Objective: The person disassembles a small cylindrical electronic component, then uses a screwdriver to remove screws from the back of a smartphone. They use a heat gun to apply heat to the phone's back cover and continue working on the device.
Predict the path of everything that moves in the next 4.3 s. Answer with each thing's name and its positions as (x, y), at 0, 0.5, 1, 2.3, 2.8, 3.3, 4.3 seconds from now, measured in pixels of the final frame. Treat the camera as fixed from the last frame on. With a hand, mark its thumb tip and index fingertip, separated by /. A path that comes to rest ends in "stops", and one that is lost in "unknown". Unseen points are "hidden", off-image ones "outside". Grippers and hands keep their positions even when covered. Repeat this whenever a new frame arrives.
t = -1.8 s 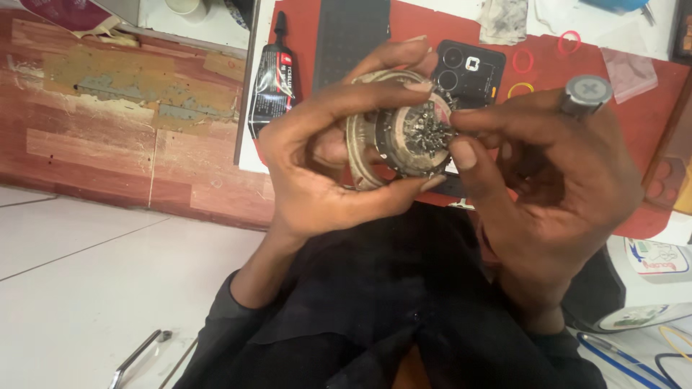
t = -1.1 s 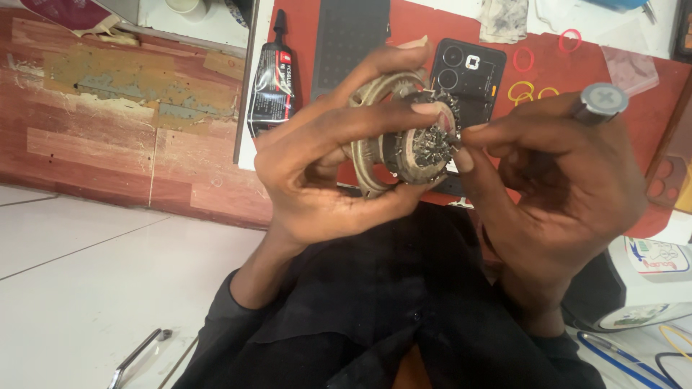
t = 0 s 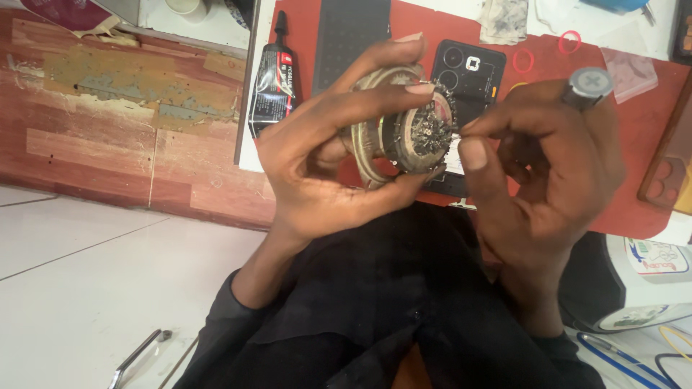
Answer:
round speaker magnet covered in screws: (400, 126) (389, 123) (383, 109) (404, 115) (401, 113) (375, 98) (381, 114)
silver precision screwdriver: (572, 104) (537, 83) (447, 94) (519, 109) (514, 93) (495, 97) (487, 100)
left hand: (427, 170)/(411, 93) (414, 167)/(396, 82) (408, 141)/(394, 77) (413, 143)/(417, 89) (412, 145)/(418, 79) (407, 132)/(384, 69) (409, 156)/(387, 75)
right hand: (462, 135)/(482, 141) (470, 102)/(474, 121) (415, 118)/(420, 83) (452, 103)/(461, 95) (471, 99)/(469, 100) (451, 92)/(448, 94) (435, 115)/(439, 92)

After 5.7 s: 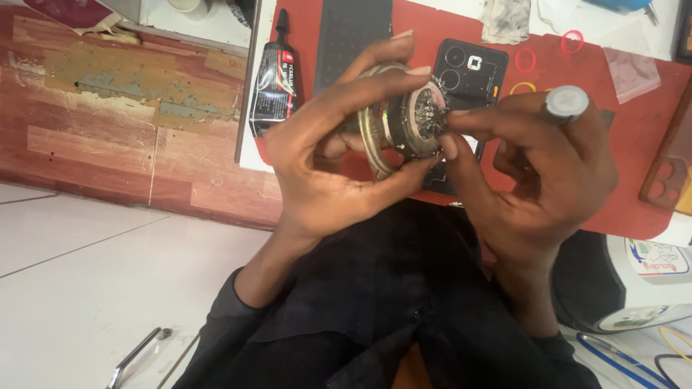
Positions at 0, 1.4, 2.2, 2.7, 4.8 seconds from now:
round speaker magnet covered in screws: (401, 119) (397, 114) (374, 97) (362, 85) hidden
silver precision screwdriver: (551, 121) (509, 103) (553, 114) (522, 96) (445, 99)
left hand: (421, 157)/(409, 72) (421, 155)/(405, 69) (411, 131)/(380, 46) (394, 125)/(360, 43) unknown
right hand: (442, 135)/(468, 118) (478, 132)/(476, 132) (476, 127)/(484, 131) (453, 120)/(464, 111) (428, 111)/(486, 47)

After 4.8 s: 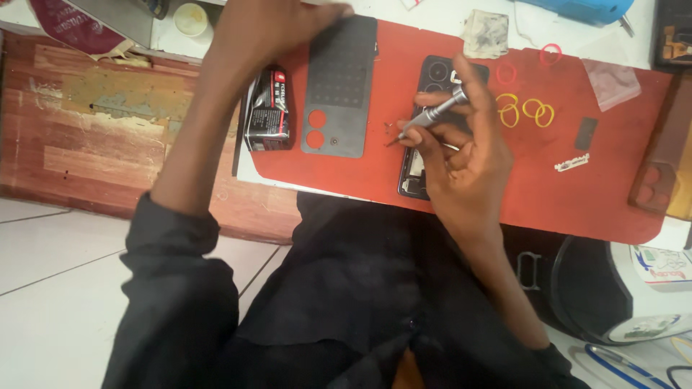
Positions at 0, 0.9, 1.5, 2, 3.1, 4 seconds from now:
silver precision screwdriver: (428, 116) (498, 160) (495, 162) (495, 162) (460, 198) (462, 187)
right hand: (413, 127)/(463, 68) (487, 163)/(542, 114) (478, 166)/(537, 118) (478, 166)/(535, 117) (469, 196)/(460, 190) (474, 189)/(466, 175)

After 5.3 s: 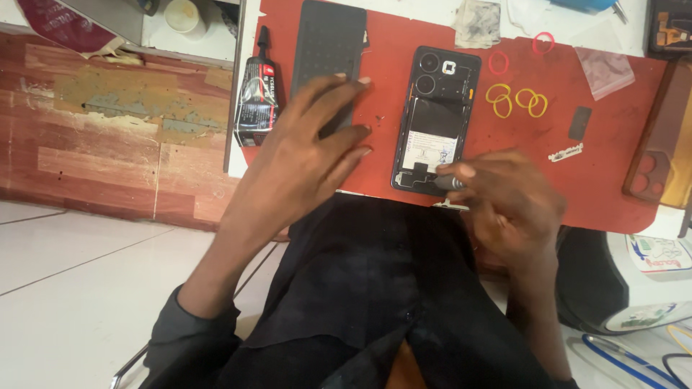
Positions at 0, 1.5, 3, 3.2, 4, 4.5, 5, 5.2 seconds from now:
silver precision screwdriver: (449, 182) (409, 119) (510, 160) (509, 163) (484, 182) (485, 182) (476, 186) (490, 178)
left hand: (366, 154)/(363, 136) (360, 155)/(358, 124) (428, 205)/(442, 184) (430, 203)/(445, 187) (431, 207)/(443, 186) (434, 206)/(437, 175) stops
right hand: (467, 179)/(462, 161) (398, 130)/(441, 73) (504, 160)/(555, 120) (513, 165)/(555, 125) (509, 189)/(490, 169) (489, 187)/(487, 171) (490, 191)/(482, 170) (508, 179)/(496, 159)

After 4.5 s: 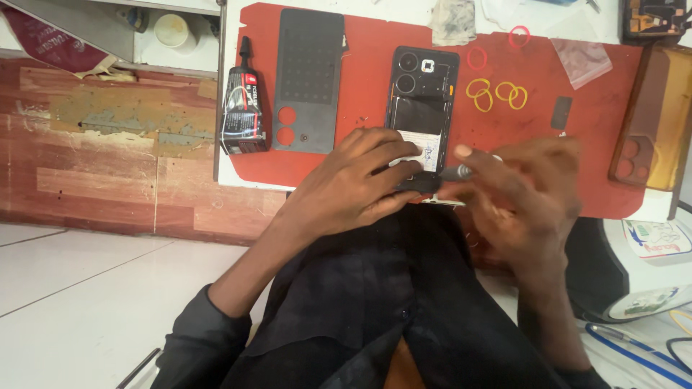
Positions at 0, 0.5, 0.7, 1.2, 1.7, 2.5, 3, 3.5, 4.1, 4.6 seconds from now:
right hand: (465, 178)/(459, 160) (465, 181)/(453, 159) (482, 168)/(466, 149) (472, 167)/(463, 146) (467, 171)/(452, 160) (472, 171)/(470, 146) (476, 173)/(459, 153) (468, 173)/(463, 143) (477, 172)/(469, 150) (478, 172)/(454, 152)

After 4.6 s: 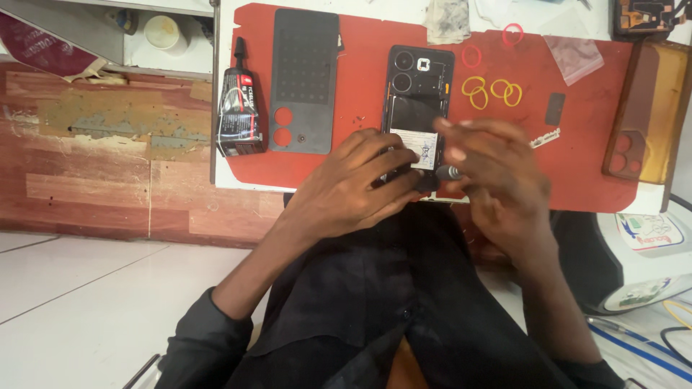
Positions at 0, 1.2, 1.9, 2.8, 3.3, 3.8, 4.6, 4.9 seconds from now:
silver precision screwdriver: (451, 173) (399, 96) (479, 153) stops
left hand: (414, 199)/(417, 178) (407, 205)/(418, 193) (416, 198)/(406, 185) (422, 202)/(411, 188) (423, 201)/(421, 188) stops
right hand: (474, 170)/(452, 151) (394, 102)/(435, 41) (473, 157)/(511, 97) (473, 160)/(512, 103) (475, 159)/(515, 101) (475, 161)/(518, 105) (469, 170)/(514, 104) (468, 171)/(513, 105)

